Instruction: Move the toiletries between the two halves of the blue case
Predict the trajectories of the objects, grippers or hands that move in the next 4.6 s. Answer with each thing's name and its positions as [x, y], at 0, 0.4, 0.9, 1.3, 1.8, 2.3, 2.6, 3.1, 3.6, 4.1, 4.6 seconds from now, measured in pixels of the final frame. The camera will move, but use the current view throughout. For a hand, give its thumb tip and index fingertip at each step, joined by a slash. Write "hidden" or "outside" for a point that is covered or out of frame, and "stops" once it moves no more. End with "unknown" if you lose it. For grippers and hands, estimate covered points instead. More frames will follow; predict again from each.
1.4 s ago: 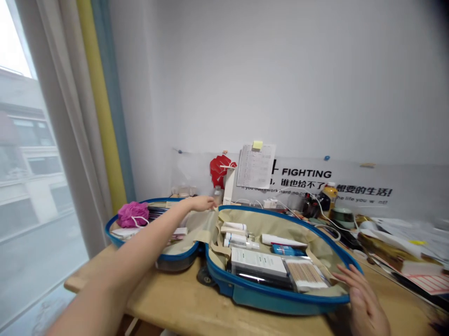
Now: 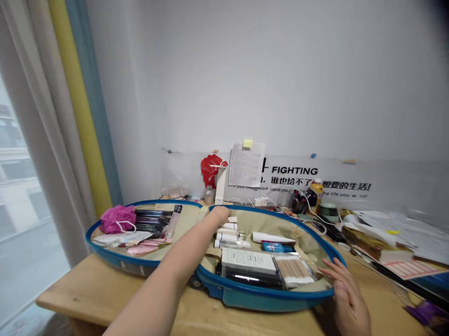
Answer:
left hand: [230, 222]/[229, 217] [233, 225]/[232, 220] [192, 208]/[191, 204] [167, 233]/[165, 229] [170, 231]/[169, 226] [163, 221]/[162, 217] [169, 220]/[168, 215] [178, 215]/[177, 209] [250, 237]/[249, 229] [258, 242]/[254, 235] [178, 218]/[180, 219]

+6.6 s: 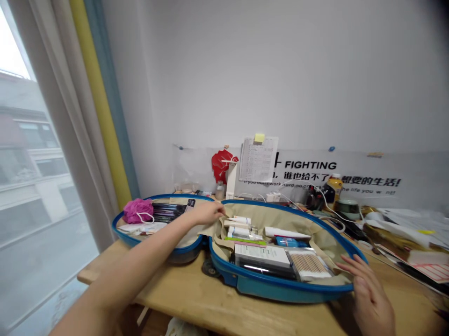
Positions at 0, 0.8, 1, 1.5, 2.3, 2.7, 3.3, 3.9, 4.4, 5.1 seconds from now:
pink oval sponge: [164, 237] [164, 237] [164, 237] [164, 237] [164, 237] [164, 237] [164, 237] [164, 237] [179, 224] [190, 213]
green and pink slim packet: hidden [178, 231] [188, 215] [249, 237] [244, 238] stops
green slim packet: hidden hidden hidden [172, 233] [175, 232] [176, 231] [208, 202] [250, 237] [244, 234] [244, 234]
left hand: [220, 216]/[223, 216] [180, 229]/[176, 229] [192, 212]/[190, 215] [247, 234]/[248, 232] [198, 210]/[201, 211] [172, 234]/[176, 230] [209, 208]/[212, 204] [245, 236]/[247, 234] [187, 223]/[197, 218] [187, 218]/[194, 210]

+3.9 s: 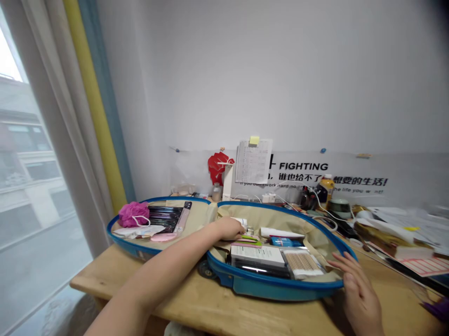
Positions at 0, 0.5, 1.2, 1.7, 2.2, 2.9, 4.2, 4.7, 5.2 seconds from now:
magenta bath pouf: [133, 215] [133, 215] [133, 215] [133, 215] [133, 215] [143, 210] [306, 234] stops
white soft packet: [138, 231] [138, 231] [138, 231] [138, 231] [138, 231] [138, 231] [138, 231] [132, 232] [163, 198]
pink oval sponge: [163, 237] [176, 225] [186, 215] [216, 237] [244, 258] stops
left hand: [241, 237]/[243, 235] [183, 226]/[193, 220] [183, 220]/[190, 212] [252, 260]/[251, 247] [198, 226]/[207, 219] [154, 196]/[154, 203] [248, 222]/[257, 211] [161, 233]/[158, 227] [167, 201]/[172, 198]

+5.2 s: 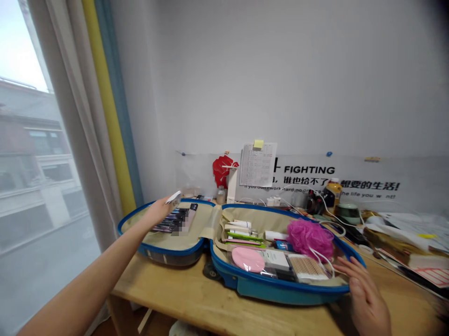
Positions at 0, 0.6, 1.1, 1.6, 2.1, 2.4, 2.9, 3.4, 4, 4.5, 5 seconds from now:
blue hard-shell case: [233, 250] [233, 250] [233, 250] [233, 250] [233, 250] [233, 250] [233, 250] [233, 250] [233, 250] [230, 250] [242, 248]
pack of dark brushes: [173, 221] [173, 221] [173, 221] [170, 219] [169, 212] [205, 201] [244, 234] [237, 235] stops
white soft packet: [170, 199] [285, 234] [279, 242] [276, 239] stops
left hand: [173, 202]/[178, 199] [280, 244]/[289, 230] [269, 233]/[273, 225] [180, 229]/[180, 218] [176, 215]/[174, 210] [186, 210]/[197, 199] [230, 232]/[242, 233] [220, 233]/[236, 230] [168, 251]/[170, 247] [179, 256]/[178, 256] [206, 260]/[208, 263]
right hand: [350, 279]/[333, 269] [350, 279]/[333, 268] [350, 278]/[334, 270] [349, 277]/[333, 269] [350, 278]/[334, 268] [350, 278]/[334, 269] [350, 279]/[333, 268] [351, 279]/[333, 268] [324, 287]/[314, 273] [321, 307]/[319, 296] [297, 241]/[301, 244]

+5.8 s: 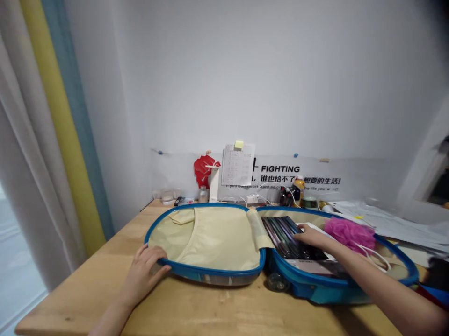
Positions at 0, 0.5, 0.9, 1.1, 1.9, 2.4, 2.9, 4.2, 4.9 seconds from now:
blue hard-shell case: [277, 252] [273, 250] [267, 252] stops
magenta bath pouf: [349, 234] [349, 234] [349, 234] [349, 234] [349, 234] [349, 234] [349, 234] [349, 234] [321, 213]
pack of dark brushes: [295, 240] [245, 233] [204, 228] [198, 229] [193, 228] stops
white soft packet: [321, 235] [321, 235] [321, 235] [321, 235] [321, 235] [312, 239] hidden [171, 253] [175, 246]
left hand: [166, 265]/[165, 258] [170, 272]/[170, 269] [176, 270]/[180, 257] [178, 271]/[180, 259] [178, 272]/[177, 267] [170, 272]/[167, 266] [164, 272]/[165, 259] [158, 271]/[162, 250] [158, 272]/[161, 252]

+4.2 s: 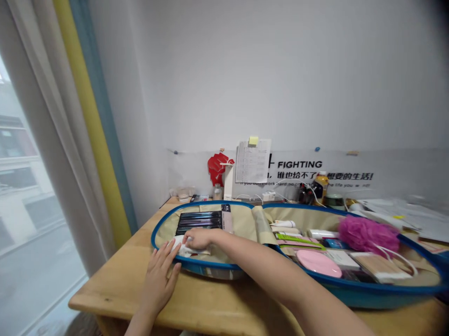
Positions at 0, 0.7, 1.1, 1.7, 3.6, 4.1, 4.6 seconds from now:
magenta bath pouf: [368, 236] [343, 209] [338, 204] [173, 224] stops
pink oval sponge: [319, 263] [319, 263] [319, 263] [319, 263] [227, 232] [223, 239] [219, 246]

